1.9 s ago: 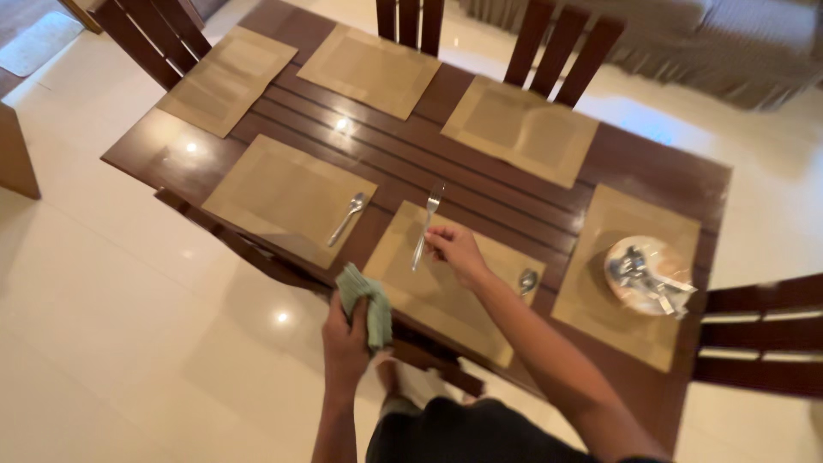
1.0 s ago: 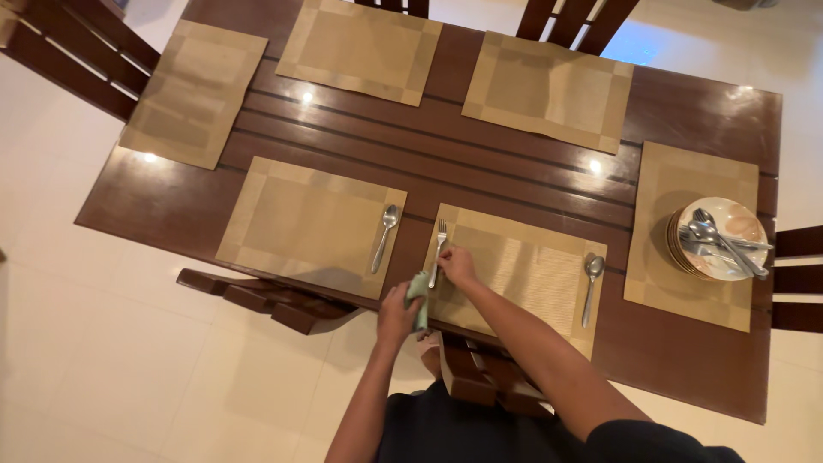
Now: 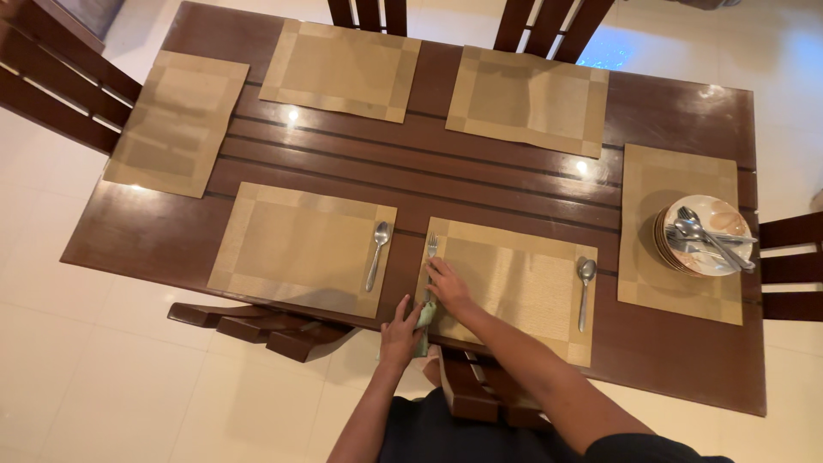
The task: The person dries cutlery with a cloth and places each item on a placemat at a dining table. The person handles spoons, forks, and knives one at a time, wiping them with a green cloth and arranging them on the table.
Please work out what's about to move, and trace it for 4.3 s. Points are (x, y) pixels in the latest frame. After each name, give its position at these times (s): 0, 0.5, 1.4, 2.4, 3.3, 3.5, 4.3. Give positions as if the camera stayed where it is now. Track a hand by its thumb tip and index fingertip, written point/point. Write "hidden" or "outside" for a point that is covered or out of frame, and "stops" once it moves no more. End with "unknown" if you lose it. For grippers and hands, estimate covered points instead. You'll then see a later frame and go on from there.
green cloth: (424, 322) (420, 317) (612, 314) (775, 316) (748, 303) (743, 296) (688, 259)
left hand: (423, 330)/(422, 302) (419, 316)/(410, 296) (601, 315)/(625, 281) (773, 317)/(773, 284) (751, 297)/(735, 284) (747, 289)/(733, 279) (685, 269)/(674, 250)
right hand: (426, 286)/(424, 263) (431, 283)/(430, 265) (648, 324)/(669, 295) (738, 262)/(744, 253) (722, 243)/(728, 240) (725, 240)/(731, 238) (756, 236)/(746, 236)

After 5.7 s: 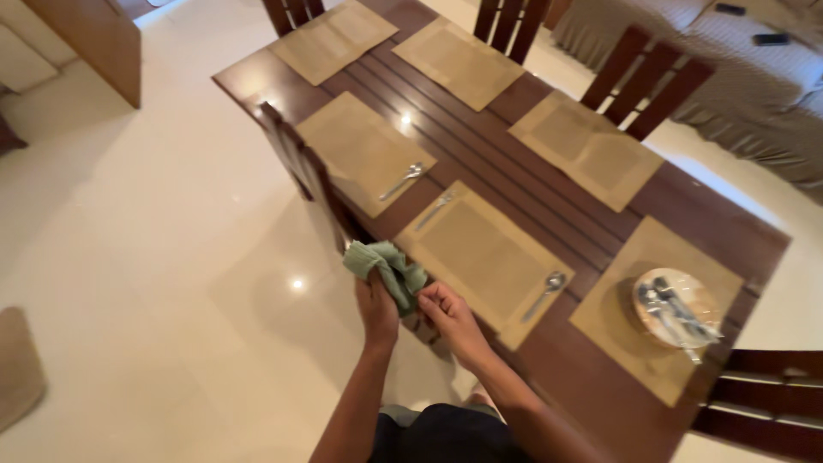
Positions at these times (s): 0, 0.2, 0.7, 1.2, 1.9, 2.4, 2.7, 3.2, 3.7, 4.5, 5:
green cloth: (386, 271) (348, 264) (266, 244) (273, 152) (311, 69) (315, 40) (312, 39) (309, 46) (306, 44) (296, 21) (308, 57)
steel spoon: (410, 287) (365, 281) hidden hidden hidden (317, 63) (299, 58) (296, 63) (289, 55) (288, 59) (308, 59)
left hand: (374, 262)/(385, 252) (339, 268)/(345, 256) (255, 247)/(265, 230) (255, 141)/(277, 144) (307, 74)/(311, 66) (309, 43)/(314, 31) (308, 34)/(317, 32) (311, 33)/(318, 42) (307, 32)/(317, 45) (292, 22)/(299, 13) (307, 46)/(315, 63)
right hand: (421, 297)/(418, 301) (369, 303)/(369, 298) (304, 266)/(300, 269) (290, 179)/(289, 177) (318, 101)/(319, 103) (310, 71)/(312, 70) (294, 65)/(297, 71) (289, 70)/(290, 75) (283, 65)/(282, 70) (276, 73)/(272, 75) (288, 88)/(283, 93)

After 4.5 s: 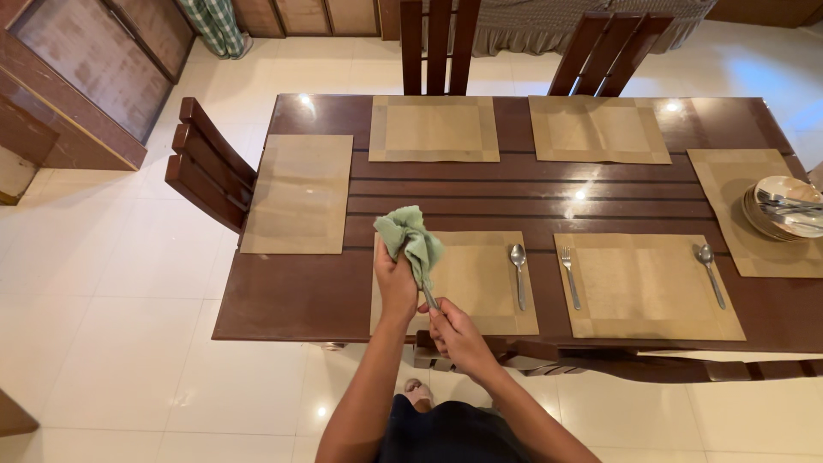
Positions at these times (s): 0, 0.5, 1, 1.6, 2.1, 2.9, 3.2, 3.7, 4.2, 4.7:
green cloth: (409, 240) (427, 262) (427, 249) (453, 278) (472, 320) (462, 304) (447, 289) (425, 256) (429, 253) (420, 256)
steel spoon: (426, 286) (428, 264) (432, 288) (454, 281) (475, 277) (465, 284) (448, 306) (439, 292) stops
left hand: (406, 246)/(405, 229) (420, 252)/(436, 262) (424, 247)/(432, 243) (448, 276)/(461, 276) (469, 309)/(476, 299) (465, 294)/(470, 290) (447, 279)/(454, 269) (422, 257)/(412, 238) (425, 255)/(417, 235) (415, 245)/(421, 242)
right hand: (433, 312)/(423, 317) (442, 313)/(437, 322) (439, 309)/(433, 321) (460, 259)/(459, 251) (476, 232)/(476, 221) (474, 242)/(472, 235) (452, 264)/(447, 257) (439, 303)/(438, 293) (448, 295)/(437, 299) (448, 304)/(443, 299)

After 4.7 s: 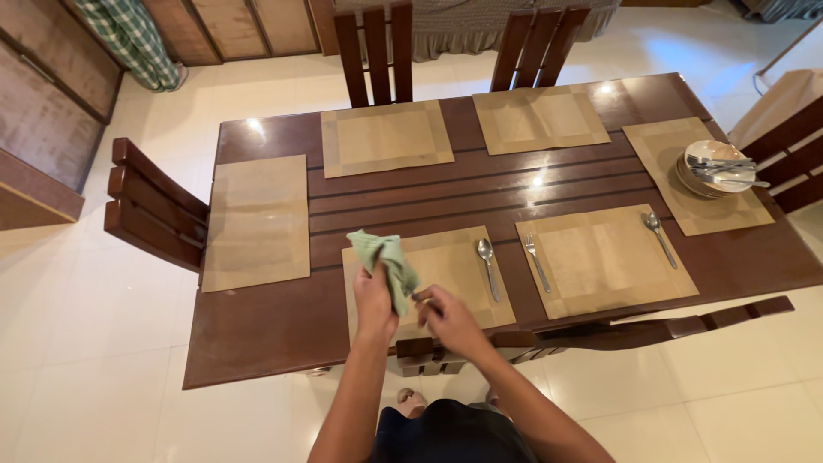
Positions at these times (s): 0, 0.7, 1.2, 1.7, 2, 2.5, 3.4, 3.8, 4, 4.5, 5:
green cloth: (386, 265) (384, 265) (379, 266) (375, 267) (396, 267) (400, 258) (404, 260) (411, 265) (387, 263) (399, 269) (381, 261)
steel spoon: (406, 292) (405, 293) (402, 296) (401, 296) (413, 290) (410, 294) (416, 285) (416, 275) (406, 295) (398, 267) (403, 297)
left hand: (379, 255)/(385, 251) (376, 256)/(384, 253) (374, 255)/(375, 250) (372, 259)/(371, 249) (384, 262)/(386, 253) (390, 264)/(389, 248) (399, 269)/(396, 252) (405, 272)/(409, 261) (382, 257)/(387, 252) (392, 263)/(403, 267) (374, 255)/(384, 249)
right hand: (420, 307)/(415, 303) (415, 305)/(411, 304) (412, 309)/(409, 310) (421, 303)/(410, 310) (422, 299)/(419, 297) (416, 306)/(411, 303) (421, 295)/(418, 301) (421, 294)/(419, 302) (413, 312)/(406, 319) (412, 304)/(417, 317) (412, 314)/(407, 326)

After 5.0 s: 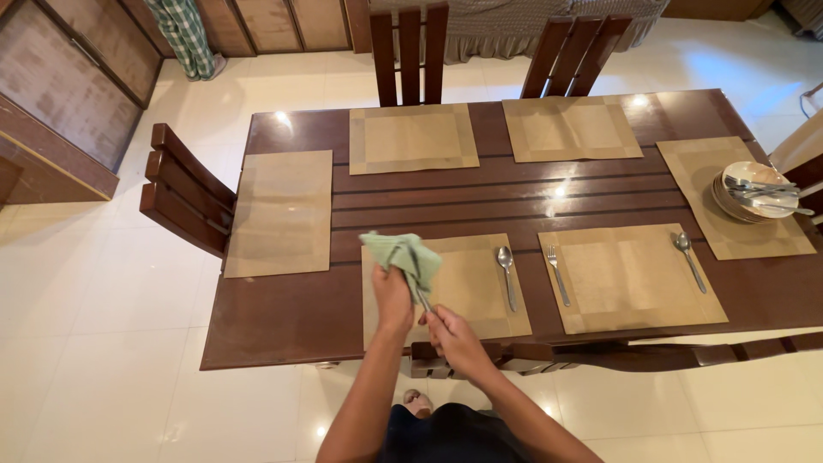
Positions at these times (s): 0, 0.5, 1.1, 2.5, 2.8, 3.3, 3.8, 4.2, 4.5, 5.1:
green cloth: (403, 260) (443, 288) (464, 313) (408, 265) (419, 264) (421, 261) (419, 272) (421, 265) (399, 274) (438, 288)
steel spoon: (422, 297) (439, 288) (457, 286) (434, 299) (443, 294) (434, 300) (448, 294) (438, 293) (418, 313) (434, 278)
left hand: (397, 253)/(406, 248) (437, 288)/(448, 281) (450, 308)/(463, 294) (407, 255)/(411, 249) (409, 265)/(414, 256) (413, 263)/(410, 250) (410, 267)/(418, 259) (415, 269)/(412, 256) (392, 265)/(403, 268) (429, 286)/(433, 270)
right hand: (429, 315)/(423, 326) (463, 268)/(459, 263) (458, 260)/(456, 246) (445, 302)/(434, 324) (449, 305)/(442, 313) (443, 309)/(437, 311) (455, 309)/(453, 296) (446, 307)/(440, 301) (428, 324)/(427, 327) (441, 270)/(437, 263)

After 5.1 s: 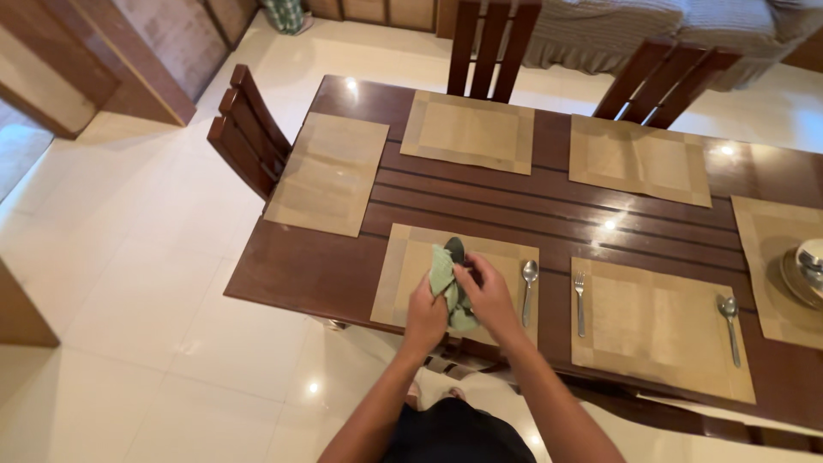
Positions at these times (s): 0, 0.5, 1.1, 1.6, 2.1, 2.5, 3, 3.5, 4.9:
green cloth: (450, 287) (443, 291) (383, 274) (397, 292) (397, 294) (399, 294) (387, 264) (473, 269) outside
steel spoon: (450, 277) (436, 262) (386, 244) (398, 259) (395, 260) (394, 256) (399, 263) (399, 263) hidden
left hand: (442, 282)/(450, 268) (431, 295)/(437, 278) (375, 275)/(378, 270) (384, 294)/(387, 284) (384, 295)/(387, 291) (387, 298)/(387, 291) (375, 276)/(376, 259) (459, 279)/(477, 240) outside
right hand: (458, 270)/(456, 262) (441, 241)/(436, 247) (391, 216)/(390, 218) (398, 233)/(404, 230) (395, 239)/(403, 231) (397, 243)/(401, 227) (434, 243)/(441, 227) (506, 302)/(531, 280) outside

